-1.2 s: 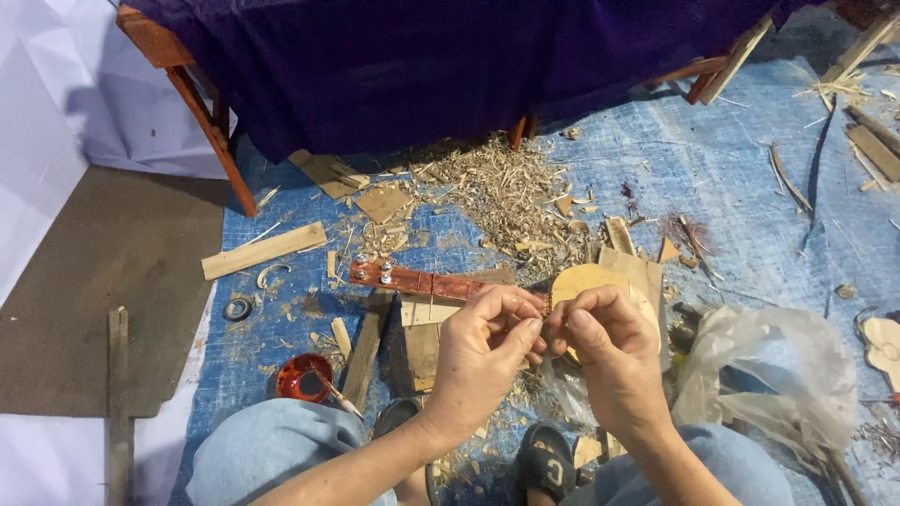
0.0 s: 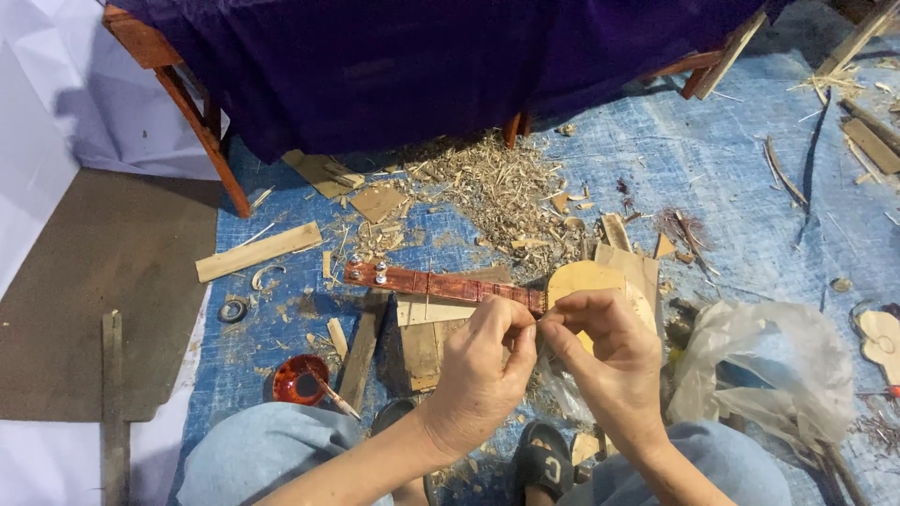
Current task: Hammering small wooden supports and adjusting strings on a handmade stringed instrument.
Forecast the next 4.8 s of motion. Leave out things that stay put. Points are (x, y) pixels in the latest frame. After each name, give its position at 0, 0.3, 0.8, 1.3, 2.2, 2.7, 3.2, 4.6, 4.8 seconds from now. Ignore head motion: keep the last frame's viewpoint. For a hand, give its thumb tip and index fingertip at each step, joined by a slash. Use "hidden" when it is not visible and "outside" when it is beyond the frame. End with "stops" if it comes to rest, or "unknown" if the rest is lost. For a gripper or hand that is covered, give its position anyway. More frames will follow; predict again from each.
thin instrument string: (539, 319) (542, 321) (538, 321) (542, 321) (519, 358) (528, 356) (537, 338) (539, 326) (545, 327)
left hand: (528, 333)/(527, 327) (530, 335)/(533, 327) (525, 324)/(529, 319) (532, 331)/(538, 314) (495, 297)/(502, 289) (468, 267)/(473, 265) (521, 303)/(529, 326) (532, 328)/(530, 325) (536, 333)/(536, 332)
right hand: (544, 337)/(559, 306) (552, 335)/(551, 314) (546, 340)/(543, 332) (545, 334)/(540, 327) (532, 367)/(540, 374) (551, 355)/(550, 355) (575, 338)/(573, 328) (559, 348)/(576, 314) (544, 342)/(560, 323)

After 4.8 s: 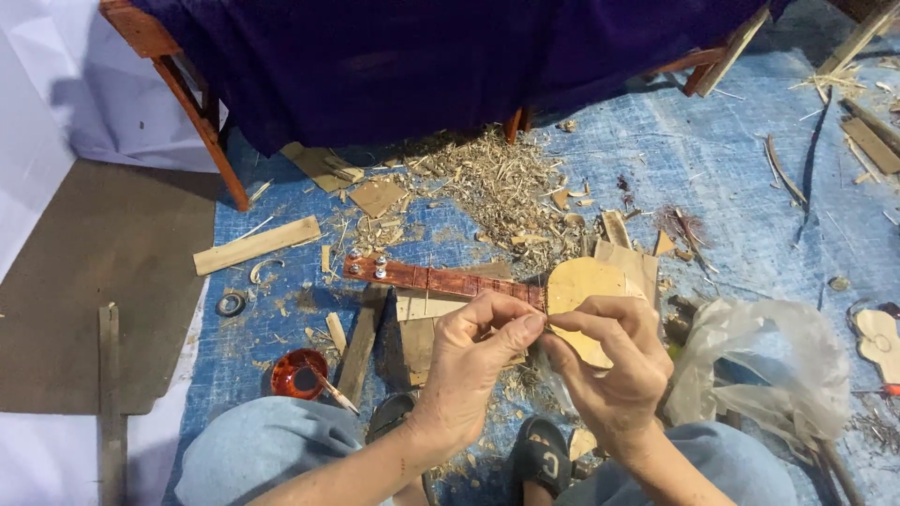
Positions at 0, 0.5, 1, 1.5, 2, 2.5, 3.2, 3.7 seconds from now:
left hand: (537, 328)/(537, 327) (542, 334)/(541, 336) (548, 338)/(550, 328) (535, 328)/(533, 321) (537, 332)/(540, 323) (532, 345)/(533, 346) (528, 323)/(530, 323) (525, 314)/(527, 315)
right hand: (544, 337)/(561, 318) (549, 340)/(560, 327) (559, 337)/(566, 325) (584, 348)/(606, 330) (572, 332)/(574, 320) (557, 334)/(554, 344) (562, 337)/(558, 338) (567, 344)/(566, 346)

